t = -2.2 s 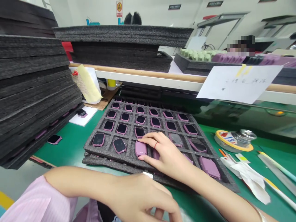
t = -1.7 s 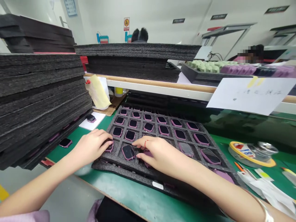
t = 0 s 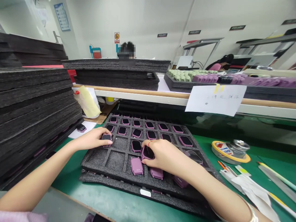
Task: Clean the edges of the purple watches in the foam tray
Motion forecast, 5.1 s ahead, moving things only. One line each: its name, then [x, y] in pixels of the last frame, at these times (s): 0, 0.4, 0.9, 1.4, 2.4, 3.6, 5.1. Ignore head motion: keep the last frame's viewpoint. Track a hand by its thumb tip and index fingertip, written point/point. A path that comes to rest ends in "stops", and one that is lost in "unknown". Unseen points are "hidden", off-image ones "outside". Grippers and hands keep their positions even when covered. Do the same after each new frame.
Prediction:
purple smartwatch body: [148, 152] [151, 154] [155, 150] [162, 158] [165, 159] [163, 164] [166, 157]
purple smartwatch body: [145, 156] [146, 155] [149, 148] [156, 157] [159, 158] [157, 164] [160, 156]
purple smartwatch body: [106, 137] [125, 139] [144, 146] [150, 154] [152, 155] [150, 163] [153, 153]
purple smartwatch body: [106, 142] [119, 138] [138, 147] [144, 156] [146, 159] [143, 167] [147, 154]
left hand: [112, 142]/[110, 138] [138, 146]/[126, 142] [147, 129]/[151, 141] [151, 141]/[155, 144] [167, 175]/[159, 144] [160, 172]/[166, 156] [157, 157]/[162, 145]
right hand: [146, 159]/[143, 150] [145, 160]/[143, 148] [145, 154]/[146, 134] [145, 160]/[148, 129] [147, 171]/[153, 128] [165, 142]/[147, 129] [146, 163]/[157, 125]

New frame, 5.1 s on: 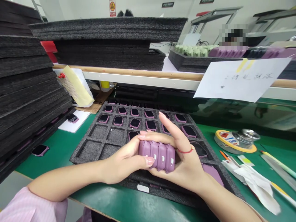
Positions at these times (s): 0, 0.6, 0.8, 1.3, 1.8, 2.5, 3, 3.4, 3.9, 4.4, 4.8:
purple smartwatch body: [170, 158] [162, 163] [158, 162] [162, 168] [163, 161] [165, 155] [152, 149] [151, 152] [149, 153] [150, 154] [149, 151]
purple smartwatch body: [162, 156] [155, 158] [151, 160] [155, 168] [156, 160] [157, 153] [144, 150] [140, 153] [137, 153] [138, 155] [138, 144]
purple smartwatch body: [154, 154] [147, 156] [143, 157] [146, 169] [148, 163] [149, 151] [137, 150] [133, 153] [130, 152] [129, 149] [130, 144]
purple smartwatch body: [145, 150] [139, 154] [135, 155] [137, 169] [140, 167] [142, 148] [130, 149] [128, 151] [124, 151] [124, 148] [125, 146]
left hand: [159, 158]/[165, 140] [164, 165]/[161, 145] [168, 181]/[160, 144] [164, 186]/[167, 153] [163, 177]/[169, 148] [147, 146]/[154, 130] [147, 142]/[158, 146] [143, 142]/[160, 151] [138, 142]/[161, 152] [140, 147]/[157, 148] [146, 153]/[152, 147]
right hand: [143, 162]/[161, 116] [140, 165]/[156, 124] [140, 170]/[151, 133] [174, 133]/[152, 118] [140, 176]/[139, 126] [141, 157]/[159, 112] [146, 161]/[151, 146] [168, 144]/[171, 151] [144, 165]/[145, 140] [179, 167]/[162, 162] [149, 172]/[144, 152]

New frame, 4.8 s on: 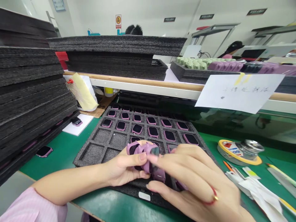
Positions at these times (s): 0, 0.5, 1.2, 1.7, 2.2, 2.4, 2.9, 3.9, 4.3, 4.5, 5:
purple smartwatch body: [152, 157] [151, 155] [113, 156] stops
purple smartwatch body: [142, 149] [140, 144] [123, 124] [144, 154] [147, 159] [147, 160] [147, 159] [147, 160] [130, 133] [118, 138] [118, 139]
purple smartwatch body: [134, 149] [131, 143] [118, 129] [134, 158] [136, 161] [136, 162] [136, 163] [135, 157] [151, 186] [151, 191] [143, 160]
purple smartwatch body: [129, 150] [127, 144] [113, 132] [129, 158] [131, 162] [131, 162] [131, 163] [130, 160] [140, 174] [140, 173] [130, 158]
left hand: [150, 157]/[155, 153] [149, 141]/[147, 141] [117, 110]/[128, 117] [142, 134]/[149, 158] [145, 137]/[159, 154] [144, 138]/[160, 155] [144, 137]/[156, 154] [149, 139]/[155, 156] [165, 201]/[170, 187] [164, 193]/[173, 195] [141, 137]/[149, 157]
right hand: [152, 176]/[148, 157] [152, 160]/[149, 141] [135, 150]/[134, 143] [144, 161]/[148, 164] [179, 139]/[182, 138] [170, 143]/[173, 139] [169, 172]/[154, 166] [148, 166]/[145, 147] [128, 139]/[129, 130] [117, 141]/[118, 131] [141, 170]/[146, 163]

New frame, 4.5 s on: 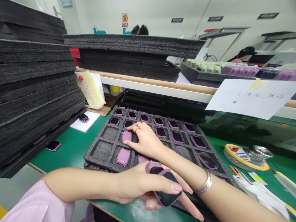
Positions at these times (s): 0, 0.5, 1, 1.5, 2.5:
purple smartwatch body: [167, 188] [157, 158] [161, 160] stops
purple smartwatch body: [154, 170] [144, 156] [147, 160] stops
left hand: [182, 191]/[190, 193] [157, 135]/[163, 155] [160, 136]/[166, 162] [162, 137]/[166, 164] [162, 136]/[177, 158]
right hand: [126, 138]/[127, 129] [155, 168]/[161, 161] [163, 159]/[171, 158] [159, 165]/[162, 158] [197, 138]/[196, 139]

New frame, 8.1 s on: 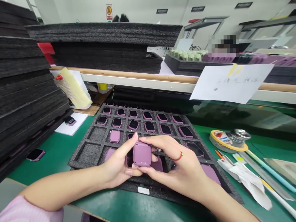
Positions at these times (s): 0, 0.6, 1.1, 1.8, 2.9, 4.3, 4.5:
purple smartwatch body: [142, 154] [143, 153] [102, 127] [97, 134] stops
purple smartwatch body: [130, 158] [131, 158] [145, 178] [143, 177] [142, 154] [139, 149] [139, 143]
left hand: [141, 132]/[152, 152] [137, 131]/[152, 152] [177, 208]/[162, 189] [142, 142]/[156, 182] [138, 129]/[154, 150] [133, 129]/[157, 145] [148, 141]/[156, 143]
right hand: [143, 163]/[141, 142] [146, 159]/[142, 142] [98, 137]/[99, 125] [146, 173]/[149, 165] [145, 162]/[148, 139] [160, 168]/[147, 164] [139, 172]/[138, 164]

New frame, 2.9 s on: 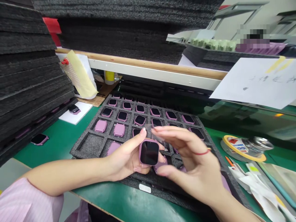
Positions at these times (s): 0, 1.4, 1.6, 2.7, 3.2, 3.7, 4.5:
purple smartwatch body: [149, 152] [147, 147] [147, 140] [155, 162] [158, 166] [157, 165] [157, 161]
white and yellow toothbrush: [279, 200] [279, 200] [279, 200] [281, 200] outside [209, 167] hidden
left hand: [148, 125]/[163, 150] [142, 124]/[166, 144] [159, 139]/[165, 142] [171, 164]/[168, 163] [170, 175]/[168, 174] [165, 172]/[166, 174] [173, 163]/[171, 170]
right hand: [154, 162]/[159, 137] [168, 169]/[155, 164] [144, 171]/[144, 162] [264, 183]/[271, 187] [285, 182]/[279, 176] [240, 207]/[214, 176] unknown

